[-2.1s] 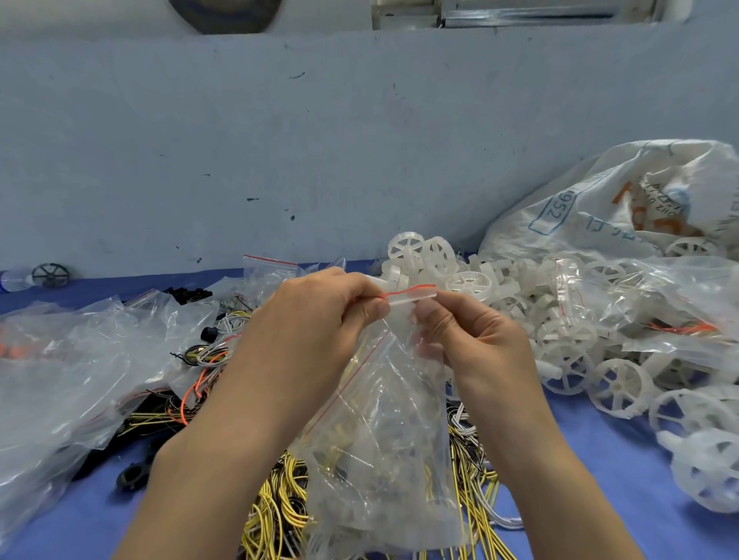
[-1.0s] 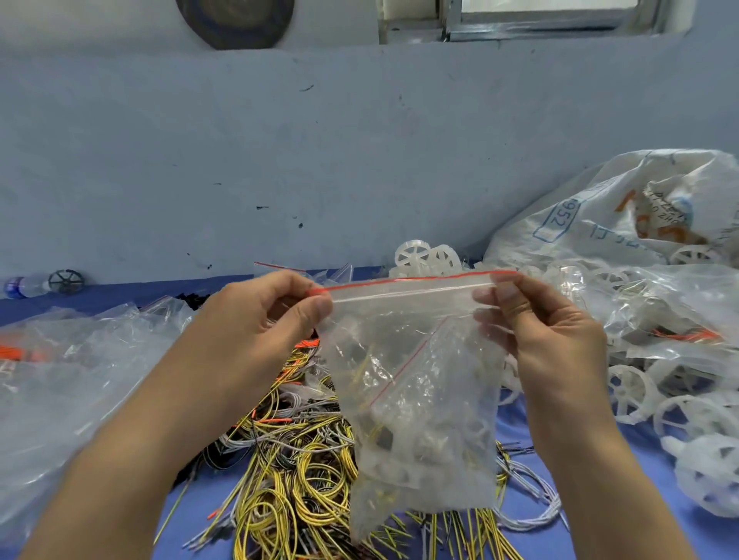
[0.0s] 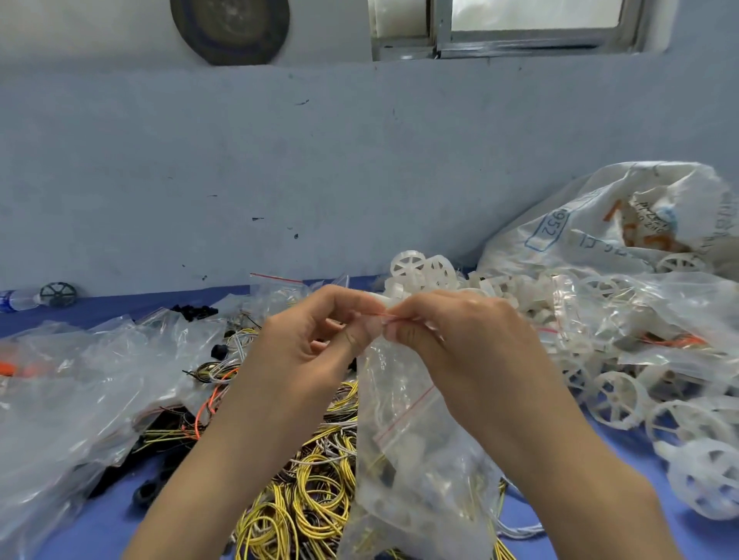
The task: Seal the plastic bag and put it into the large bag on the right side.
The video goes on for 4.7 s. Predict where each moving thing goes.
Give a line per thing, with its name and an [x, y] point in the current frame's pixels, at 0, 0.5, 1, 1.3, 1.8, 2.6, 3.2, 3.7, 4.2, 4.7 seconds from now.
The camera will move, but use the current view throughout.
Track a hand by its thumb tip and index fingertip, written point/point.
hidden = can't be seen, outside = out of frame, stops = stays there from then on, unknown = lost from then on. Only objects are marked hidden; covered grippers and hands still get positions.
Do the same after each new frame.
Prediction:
filled zip bag with red seal: [421, 436] [409, 436] [400, 418] [398, 413] [404, 436] [407, 437] [430, 423] outside outside outside
left hand: [382, 322]/[394, 310] [367, 310]/[376, 302] [320, 299]/[332, 295] [312, 294]/[322, 290] [400, 320]/[391, 348] [356, 332]/[345, 357] [338, 328]/[332, 346] [632, 225]/[613, 244] outside [653, 327]/[648, 339]
right hand: [378, 320]/[375, 315] [405, 313]/[399, 317] [473, 312]/[464, 306] [473, 292]/[469, 298] [402, 313]/[395, 309] [448, 296]/[443, 298] [493, 295]/[486, 293] outside outside [641, 286]/[630, 285]

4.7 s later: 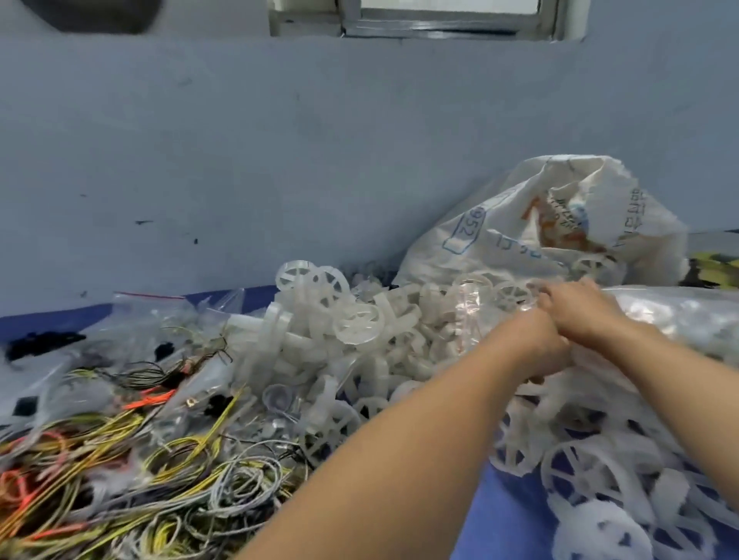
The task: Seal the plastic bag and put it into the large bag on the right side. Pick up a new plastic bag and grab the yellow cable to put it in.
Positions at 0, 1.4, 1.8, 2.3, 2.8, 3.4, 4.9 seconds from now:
filled zip bag with red seal: [658, 323] hidden [579, 320] stops
clear plastic bag: hidden outside [127, 478] [201, 537] [230, 538] [278, 517] outside
left hand: [548, 347]/[546, 360] outside [30, 462]/[43, 408] [126, 469]/[133, 460] [153, 485]/[156, 511] [133, 473]/[141, 474] [166, 465]/[169, 461]
right hand: [546, 295]/[537, 292] outside [290, 378]/[258, 389] [321, 408]/[300, 422] [319, 388]/[336, 452] [381, 404]/[387, 443] [199, 494]/[214, 451]

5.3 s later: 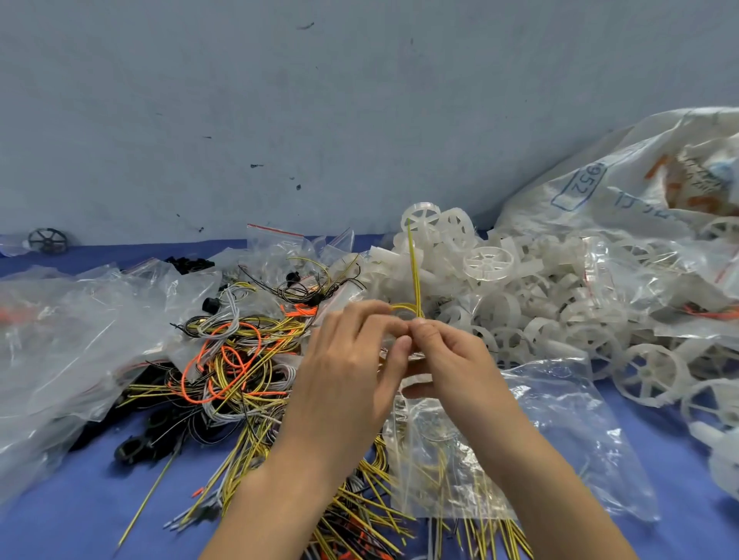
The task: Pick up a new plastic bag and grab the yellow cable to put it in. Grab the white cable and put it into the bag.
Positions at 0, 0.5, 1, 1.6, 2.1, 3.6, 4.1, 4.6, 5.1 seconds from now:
clear plastic bag: [520, 439] [520, 439] [520, 439] [520, 439] [516, 440] [578, 428] [566, 444] [523, 430] [503, 434]
coiled yellow cable: [404, 323] [404, 360] [419, 348] [375, 357] [377, 406] [537, 381] [569, 407] [604, 436] [606, 439]
left hand: [406, 339]/[402, 323] [425, 400]/[396, 304] [407, 375]/[421, 368] [347, 362]/[356, 374] [352, 396]/[349, 423] [449, 373]/[478, 385] unknown
right hand: [411, 318]/[383, 335] [413, 336]/[393, 357] [433, 323]/[408, 337] [440, 320]/[430, 346] [409, 387]/[413, 400] [418, 362]/[414, 371] [415, 374]/[409, 385] [446, 360]/[443, 368] [468, 340]/[465, 352]

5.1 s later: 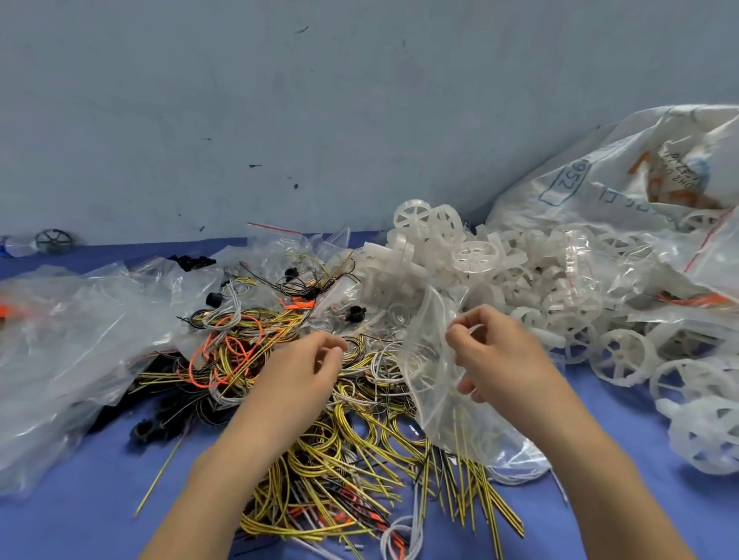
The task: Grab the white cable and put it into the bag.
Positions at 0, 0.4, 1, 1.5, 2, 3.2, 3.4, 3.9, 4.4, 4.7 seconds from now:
clear plastic bag: [476, 404] [486, 401] [484, 407] [487, 410] [502, 399] [483, 412] stops
coiled white cable: [387, 364] [387, 364] [387, 364] [387, 364] [396, 367] [305, 325] [317, 300] [376, 309] [363, 340] [359, 373]
left hand: [340, 346]/[351, 346] [346, 360]/[351, 349] [339, 410]/[364, 400] [349, 369]/[364, 361] [363, 370]/[389, 352] [312, 315]/[308, 327] [322, 289]/[320, 305] [374, 334]/[386, 306] [348, 336]/[364, 322] [334, 360]/[348, 369]
right hand: [450, 325]/[447, 336] [466, 328]/[462, 339] [433, 340]/[432, 353] [434, 342]/[433, 351] [472, 334]/[473, 344] [408, 356]/[409, 370] [397, 338]/[397, 345] [382, 318]/[369, 319] [380, 332]/[364, 328] [395, 324]/[402, 319]

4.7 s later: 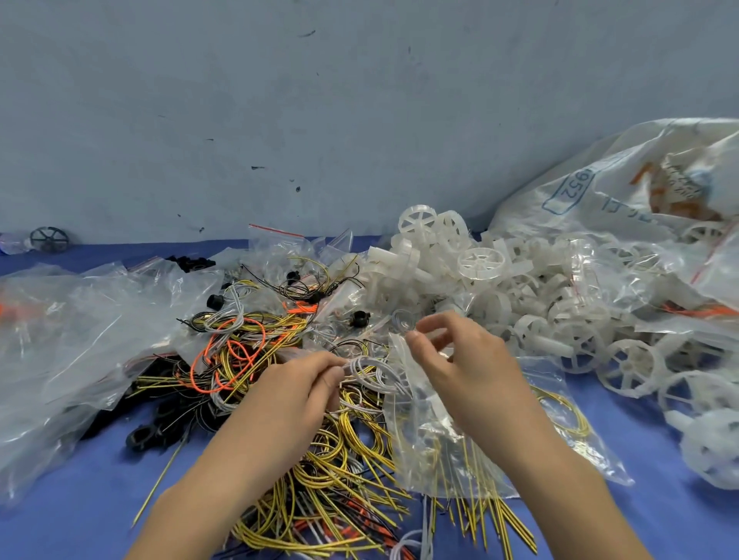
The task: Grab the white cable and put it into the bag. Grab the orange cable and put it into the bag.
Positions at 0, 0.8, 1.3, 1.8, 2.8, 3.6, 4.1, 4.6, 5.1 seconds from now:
clear plastic bag: [499, 425] [509, 428] [530, 420] [512, 419] [502, 424] [516, 423] stops
coiled orange cable: [301, 308] [301, 308] [301, 308] [301, 308] [311, 307] [332, 345] [394, 384] [418, 386] [411, 384]
left hand: [342, 367]/[357, 376] [403, 384]/[415, 411] [456, 381]/[470, 388] [392, 353]/[410, 359] [293, 309]/[301, 299] [313, 327]/[320, 345] [375, 358]/[380, 377] [400, 358]/[401, 388] [389, 359]/[390, 390]
right hand: [406, 331]/[412, 326] [409, 366]/[416, 386] [431, 355]/[432, 370] [426, 343]/[427, 361] [424, 358]/[430, 374] [439, 360]/[444, 377] [428, 360]/[435, 375] [431, 367]/[438, 383] [450, 359]/[454, 376]

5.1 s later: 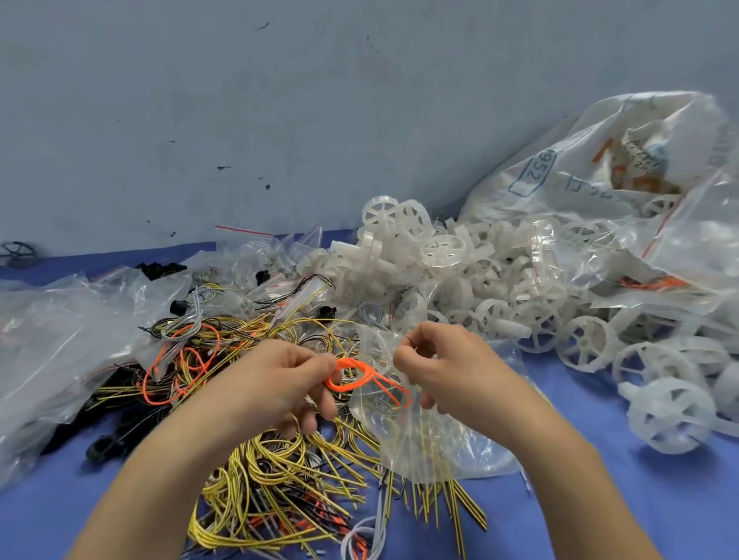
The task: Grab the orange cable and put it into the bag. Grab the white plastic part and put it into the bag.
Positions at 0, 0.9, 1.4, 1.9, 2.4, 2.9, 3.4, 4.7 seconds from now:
clear plastic bag: [456, 410] [481, 414] [484, 410] [471, 410] [474, 412] [477, 411] [482, 410] [482, 423]
coiled orange cable: [356, 376] [494, 361] [501, 369] [509, 376] [515, 383] stops
small black plastic ring: [310, 383] [310, 383] [310, 383] [310, 383] [316, 383] [320, 344] hidden hidden
left hand: [336, 353]/[340, 383] [416, 374]/[440, 378] [391, 347]/[403, 347] [324, 367]/[325, 350] [333, 378]/[328, 357] [316, 338]/[340, 342] [398, 388]/[418, 402] [425, 315]/[421, 294]
right hand: [396, 348]/[400, 365] [380, 354]/[386, 371] [403, 336]/[412, 354] [398, 339]/[410, 357] [362, 347]/[385, 353] [384, 356]/[387, 347] [392, 341]/[398, 344] [423, 379]/[440, 395]

